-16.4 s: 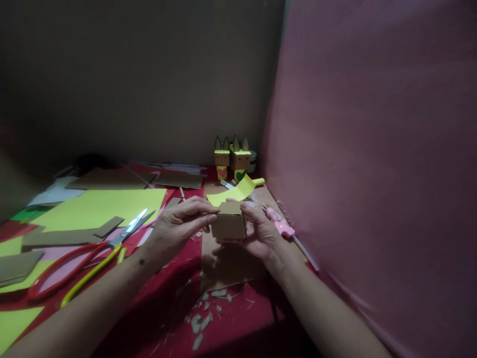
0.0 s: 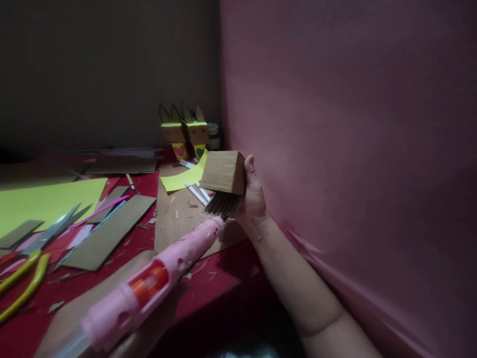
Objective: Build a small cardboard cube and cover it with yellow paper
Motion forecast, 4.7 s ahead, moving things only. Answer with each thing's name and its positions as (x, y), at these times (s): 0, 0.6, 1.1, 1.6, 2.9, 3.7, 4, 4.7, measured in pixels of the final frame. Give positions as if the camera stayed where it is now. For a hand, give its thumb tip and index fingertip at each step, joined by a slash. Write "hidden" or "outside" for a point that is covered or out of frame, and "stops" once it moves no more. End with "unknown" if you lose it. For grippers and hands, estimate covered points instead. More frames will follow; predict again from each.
small cardboard cube: (223, 181) (319, 172) (240, 181) (209, 189) (197, 200) (199, 202) (199, 204) (193, 210)
right hand: (249, 150)/(218, 159) (313, 149)/(288, 137) (259, 164)/(227, 159) (223, 166)/(188, 174) (198, 189)/(201, 179) (194, 195)/(203, 181) (194, 192)/(201, 181) (194, 185)/(195, 184)

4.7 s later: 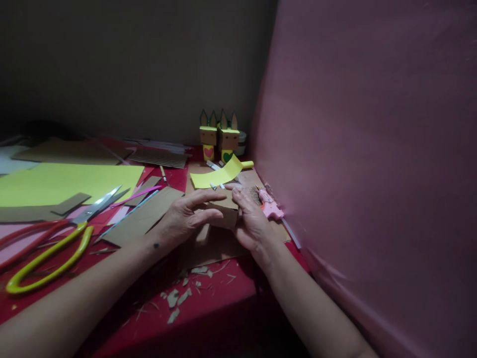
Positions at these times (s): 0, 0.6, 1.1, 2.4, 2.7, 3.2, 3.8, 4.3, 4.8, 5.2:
small cardboard cube: (224, 210) (219, 204) (219, 201) (218, 200) (219, 199) (192, 181) (190, 197) stops
left hand: (222, 212)/(225, 197) (218, 203)/(220, 190) (215, 201)/(218, 185) (213, 197)/(214, 187) (212, 197)/(214, 188) (184, 178)/(184, 169) (183, 189)/(186, 186) stops
right hand: (230, 187)/(228, 186) (223, 204)/(231, 195) (230, 201)/(237, 192) (228, 202)/(233, 186) (229, 200)/(233, 187) (200, 179)/(205, 167) (197, 189)/(202, 181) (202, 185)/(202, 182) (194, 197)/(201, 182) (201, 189)/(202, 179)

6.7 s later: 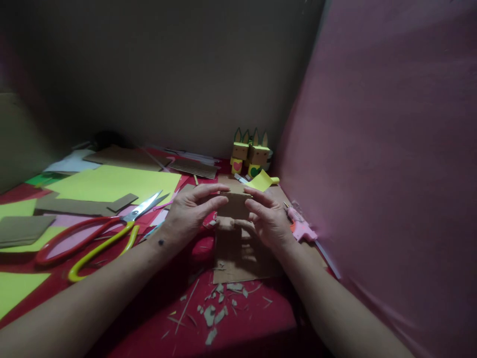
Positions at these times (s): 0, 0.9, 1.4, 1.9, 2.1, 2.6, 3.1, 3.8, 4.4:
left hand: (229, 198)/(230, 191) (230, 202)/(234, 181) (225, 197)/(232, 183) (226, 195)/(235, 186) (230, 206)/(236, 183) (227, 202)/(235, 185) (226, 200)/(236, 187) (225, 198)/(228, 192) (228, 198)/(223, 175)

